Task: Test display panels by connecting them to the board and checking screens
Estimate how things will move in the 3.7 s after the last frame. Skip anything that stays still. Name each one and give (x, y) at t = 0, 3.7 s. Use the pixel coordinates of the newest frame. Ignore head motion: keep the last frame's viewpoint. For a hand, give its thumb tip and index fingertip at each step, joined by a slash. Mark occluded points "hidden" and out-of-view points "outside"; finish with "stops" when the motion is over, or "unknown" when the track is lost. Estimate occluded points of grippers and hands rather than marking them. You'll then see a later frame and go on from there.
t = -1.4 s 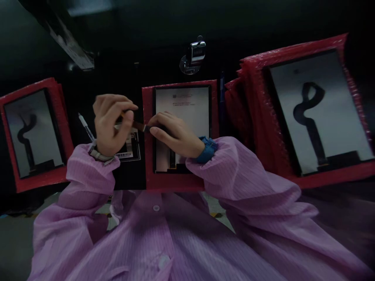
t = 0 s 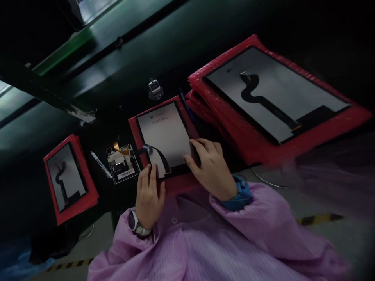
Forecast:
display panel with black ribbon cable: (165, 140) (126, 150)
left hand: (162, 183)/(157, 165) (100, 169)/(118, 160)
right hand: (186, 154)/(188, 141) (174, 163)/(162, 150)

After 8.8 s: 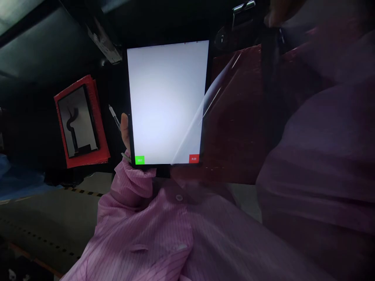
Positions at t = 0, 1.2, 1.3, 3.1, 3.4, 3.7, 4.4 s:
display panel with black ribbon cable: hidden hidden (166, 105) (197, 134) (201, 130) (201, 130) (230, 118)

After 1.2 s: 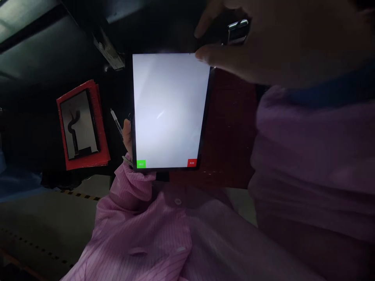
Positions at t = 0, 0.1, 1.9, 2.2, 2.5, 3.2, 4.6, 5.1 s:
display panel with black ribbon cable: hidden (167, 111) (197, 140) (200, 136) (200, 136) (227, 125) (207, 126) (207, 126)
orange flex cable: hidden hidden (151, 96) (151, 96) (151, 96) (151, 96) (162, 122) (161, 123)
right hand: (204, 46)/(199, 30) (178, 62)/(186, 17) (190, 40)/(189, 58) (198, 39)/(193, 58) (199, 41)/(193, 57) (254, 43)/(242, 33) (170, 128)/(170, 130) (166, 125)/(172, 129)

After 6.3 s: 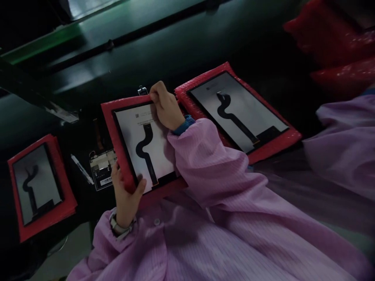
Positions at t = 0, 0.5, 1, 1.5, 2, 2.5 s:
display panel with black ribbon cable: (148, 147) (79, 171) (36, 192) (39, 196) stops
red bubble-wrap sleeve: (145, 151) (80, 176) (37, 196) (40, 201) stops
left hand: (145, 178)/(123, 160) (73, 198)/(71, 191) (17, 217)/(11, 220) (123, 187)/(127, 178) (159, 181)/(162, 171) (158, 179)/(160, 171)
right hand: (151, 94)/(147, 99) (141, 110)/(137, 107) (135, 131)/(132, 129) (136, 133)/(131, 131) (140, 104)/(138, 86) (138, 105)/(142, 81)

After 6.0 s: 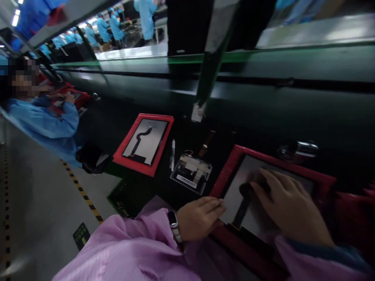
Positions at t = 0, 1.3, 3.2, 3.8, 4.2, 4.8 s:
blue pen: hidden (343, 186) (320, 251) (367, 240) (372, 233) (328, 269)
left hand: (226, 222)/(224, 208) (223, 144)/(223, 131) (275, 251)/(251, 239) (272, 238)/(236, 226) (254, 231)/(230, 226) (237, 196)/(227, 210)
right hand: (252, 186)/(250, 170) (341, 199)/(346, 191) (259, 231)/(240, 219) (325, 211)/(300, 211) (316, 200)/(302, 202) (292, 225)/(294, 247)

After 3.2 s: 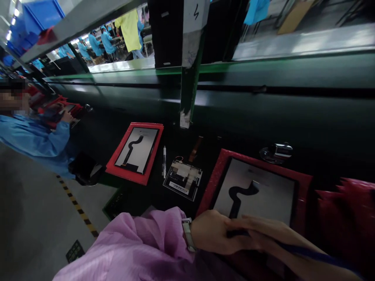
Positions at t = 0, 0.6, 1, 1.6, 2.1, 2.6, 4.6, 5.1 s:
blue pen: (305, 252) (337, 237) (340, 231) (313, 270) (295, 259) hidden (235, 251) (237, 255)
left hand: (266, 255)/(244, 245) (259, 242)/(228, 232) (244, 236)/(223, 232) (226, 201)/(218, 216) (227, 201)/(219, 215) (227, 198)/(218, 211) outside/(246, 225) (245, 275)/(244, 219)
right hand: (249, 235)/(232, 225) (299, 212)/(281, 214) (291, 202)/(282, 205) (277, 227)/(282, 250) (263, 223)/(273, 247) unknown

